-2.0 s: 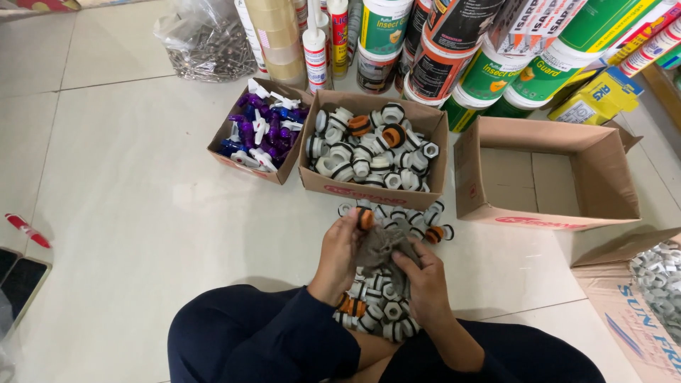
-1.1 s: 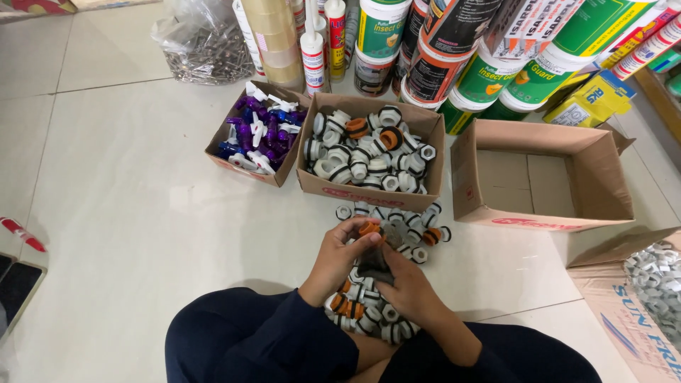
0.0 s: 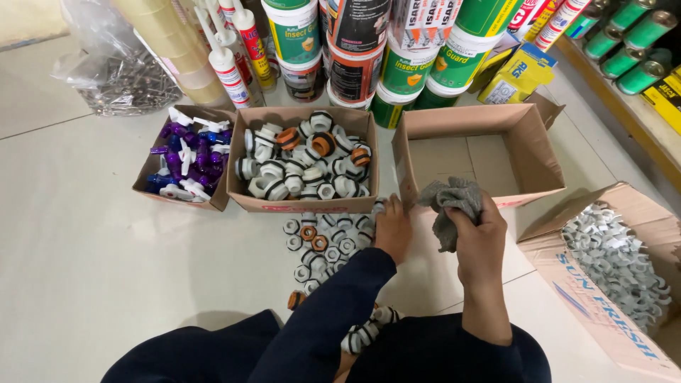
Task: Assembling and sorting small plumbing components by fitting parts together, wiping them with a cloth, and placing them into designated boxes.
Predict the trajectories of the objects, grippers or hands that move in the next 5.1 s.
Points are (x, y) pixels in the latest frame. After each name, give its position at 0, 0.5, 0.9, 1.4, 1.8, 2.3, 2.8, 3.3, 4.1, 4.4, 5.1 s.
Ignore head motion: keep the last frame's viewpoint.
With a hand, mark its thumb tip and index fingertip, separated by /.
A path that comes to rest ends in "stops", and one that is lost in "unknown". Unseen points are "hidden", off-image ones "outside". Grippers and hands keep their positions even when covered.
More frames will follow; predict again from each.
grey wiping cloth: (451, 204) (440, 206) (399, 236) (287, 257) (347, 249) (344, 266) (334, 294) (316, 287) (337, 270) (420, 241) (410, 227)
white fitting with black gasket: hidden hidden (319, 251) (316, 253) (313, 255) (322, 255) (291, 255) (298, 258) (321, 251) hidden hidden
left hand: (406, 220)/(400, 209) (382, 263)/(381, 253) (332, 254)/(328, 252) (279, 238)/(303, 242) (325, 265)/(313, 245) (312, 251)/(323, 246) (284, 236)/(302, 252) (282, 240)/(302, 254) (316, 240)/(321, 254) (313, 159)/(322, 171) (389, 318)/(392, 306)
right hand: (448, 206)/(455, 190) (437, 205)/(439, 194) (411, 199)/(395, 210) (297, 298)/(288, 278) (363, 237)/(346, 225) (348, 240)/(337, 226) (339, 266)/(327, 253) (319, 290)/(305, 264) (348, 282)/(330, 266) (437, 223)/(428, 193) (421, 210)/(420, 202)

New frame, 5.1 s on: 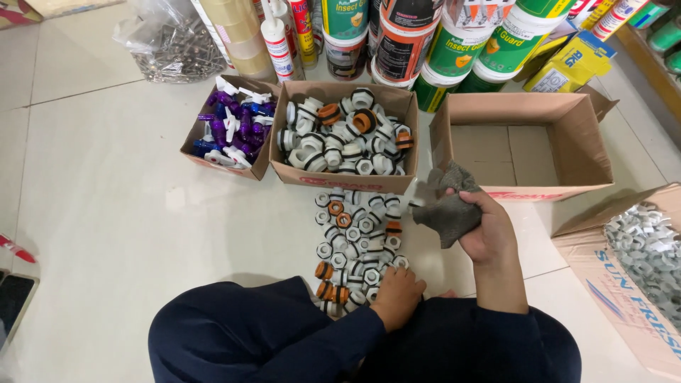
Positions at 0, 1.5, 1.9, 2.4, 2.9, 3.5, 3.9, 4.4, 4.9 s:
grey wiping cloth: (447, 209) (368, 243) (370, 254) (377, 239) (359, 243) (433, 219) (423, 211) (396, 212) (348, 207)
white fitting with black gasket: hidden (350, 221) (364, 224) (350, 217) (346, 230) hidden hidden hidden hidden
left hand: (411, 299)/(415, 288) (361, 232)/(347, 212) (369, 237)/(362, 214) (337, 206)/(357, 212) (334, 210)/(360, 232) (360, 138)/(360, 148) (404, 299)/(396, 270) (347, 220)/(343, 231) (346, 205)/(356, 222)
right hand: (460, 192)/(459, 185) (375, 239)/(364, 214) (379, 228)/(372, 208) (385, 214)/(384, 219) (360, 237)/(352, 231) (439, 196)/(441, 186) (448, 192)/(436, 181) (411, 201)/(396, 191) (354, 239)/(349, 207)

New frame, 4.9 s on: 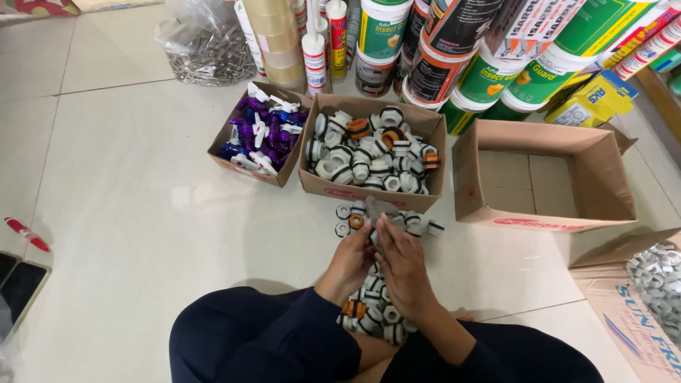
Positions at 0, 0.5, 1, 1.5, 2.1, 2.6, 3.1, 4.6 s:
grey wiping cloth: (377, 219) (388, 258) (401, 257) (395, 243) (389, 250) (427, 223) (455, 237) (367, 241)
white fitting with black gasket: (377, 233) (382, 229) (387, 230) (380, 226) (389, 238) (391, 166) hidden hidden
left hand: (371, 218)/(379, 234) (389, 234)/(373, 225) (394, 244)/(382, 216) (376, 228)/(382, 224) (392, 241)/(392, 243) (404, 162)/(388, 168) (419, 278)/(409, 285) (366, 243)/(377, 242)
right hand: (379, 252)/(377, 220) (392, 246)/(389, 223) (413, 233)/(401, 218) (410, 240)/(403, 220) (405, 233)/(391, 220) (435, 218)/(435, 206) (450, 215)/(464, 224) (380, 248)/(378, 224)

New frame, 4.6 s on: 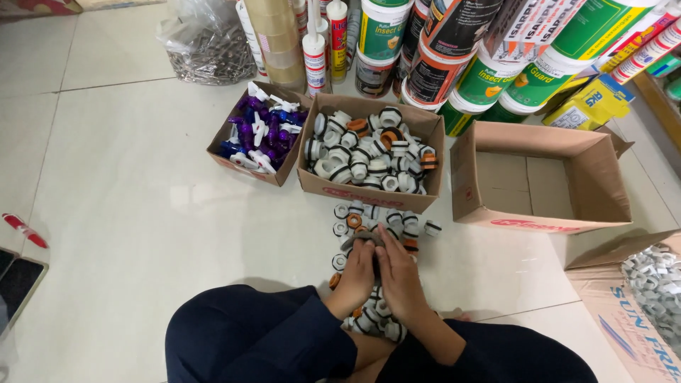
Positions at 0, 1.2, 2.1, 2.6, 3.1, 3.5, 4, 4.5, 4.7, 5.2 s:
grey wiping cloth: (367, 240) (398, 265) (389, 256) (479, 233) (481, 231) (468, 233) (376, 249) (412, 249) (392, 241) (388, 254)
white fitting with black gasket: hidden (387, 236) (380, 231) (383, 149) hidden hidden hidden hidden hidden hidden
orange fitting with black gasket: (416, 304) (416, 304) (416, 304) (416, 304) (420, 297) (423, 291) (406, 266) (388, 237) (385, 236) (379, 233)
left hand: (366, 242)/(377, 242) (395, 245)/(392, 221) (390, 239)/(382, 223) (393, 146)/(372, 141) (416, 314)/(421, 302) (418, 299)/(410, 290) (368, 233)/(380, 245) (397, 244)/(393, 238) (394, 248)/(383, 229) (369, 224)/(384, 234)
right hand: (381, 247)/(378, 224) (395, 236)/(389, 233) (401, 232)/(386, 233) (507, 207)/(500, 216) (511, 208)/(501, 204) (495, 209)/(485, 207) (381, 239)/(377, 230) (425, 227)/(419, 222) (390, 238)/(388, 230) (386, 241)/(389, 240)

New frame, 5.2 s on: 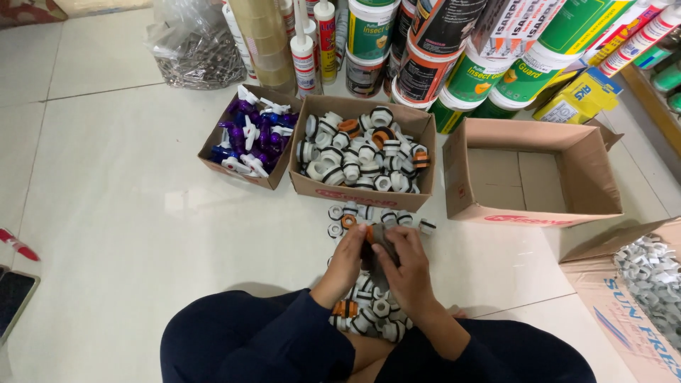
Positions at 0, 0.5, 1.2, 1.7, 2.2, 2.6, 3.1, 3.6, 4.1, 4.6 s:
grey wiping cloth: (380, 253) (390, 253) (384, 251) (421, 235) (475, 217) (479, 215) (450, 236) (413, 242) (411, 255) (408, 252)
orange fitting with black gasket: (370, 233) (372, 240) (374, 237) (377, 211) (360, 132) stops
white fitting with black gasket: hidden hidden hidden (425, 276) (425, 276) (427, 258) (430, 233) (404, 244) (403, 243) (390, 234)
left hand: (361, 224)/(376, 234) (367, 226)/(379, 233) (386, 238)/(372, 229) (370, 192)/(377, 202) (429, 227)/(426, 220) (418, 285)/(421, 284) (436, 243)/(421, 222) (413, 249)/(404, 215) (408, 254)/(401, 233) (379, 217)/(394, 244)
right hand: (377, 240)/(381, 240) (375, 250)/(381, 248) (389, 231)/(377, 237) (431, 209)/(430, 214) (505, 193)/(497, 205) (506, 198)/(495, 200) (456, 223)/(450, 210) (419, 238)/(403, 238) (411, 239)/(403, 232) (403, 244)/(400, 236)

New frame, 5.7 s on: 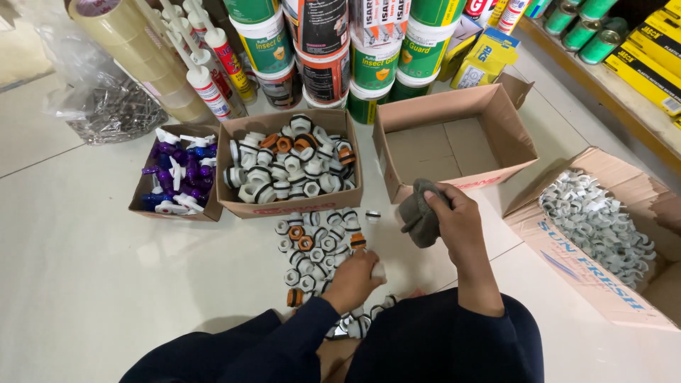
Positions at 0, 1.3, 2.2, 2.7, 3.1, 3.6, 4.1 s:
grey wiping cloth: (420, 214) (353, 252) (354, 236) (378, 229) (375, 230) stops
white fitting with black gasket: (377, 272) (323, 228) (334, 232) (304, 148) hidden hidden hidden
white fitting with black gasket: hidden hidden hidden (349, 268) (349, 268) (346, 261) (344, 255)
left hand: (379, 279)/(375, 261) (314, 226)/(320, 219) (324, 231)/(330, 227) (301, 149)/(297, 151) (349, 254)/(346, 243) (346, 284)/(354, 266) (345, 254)/(337, 254)
right hand: (428, 192)/(427, 187) (352, 225)/(353, 220) (333, 238)/(355, 236) (367, 202)/(376, 209) (365, 201)/(375, 210) (364, 204)/(374, 214) (360, 207)/(370, 215)

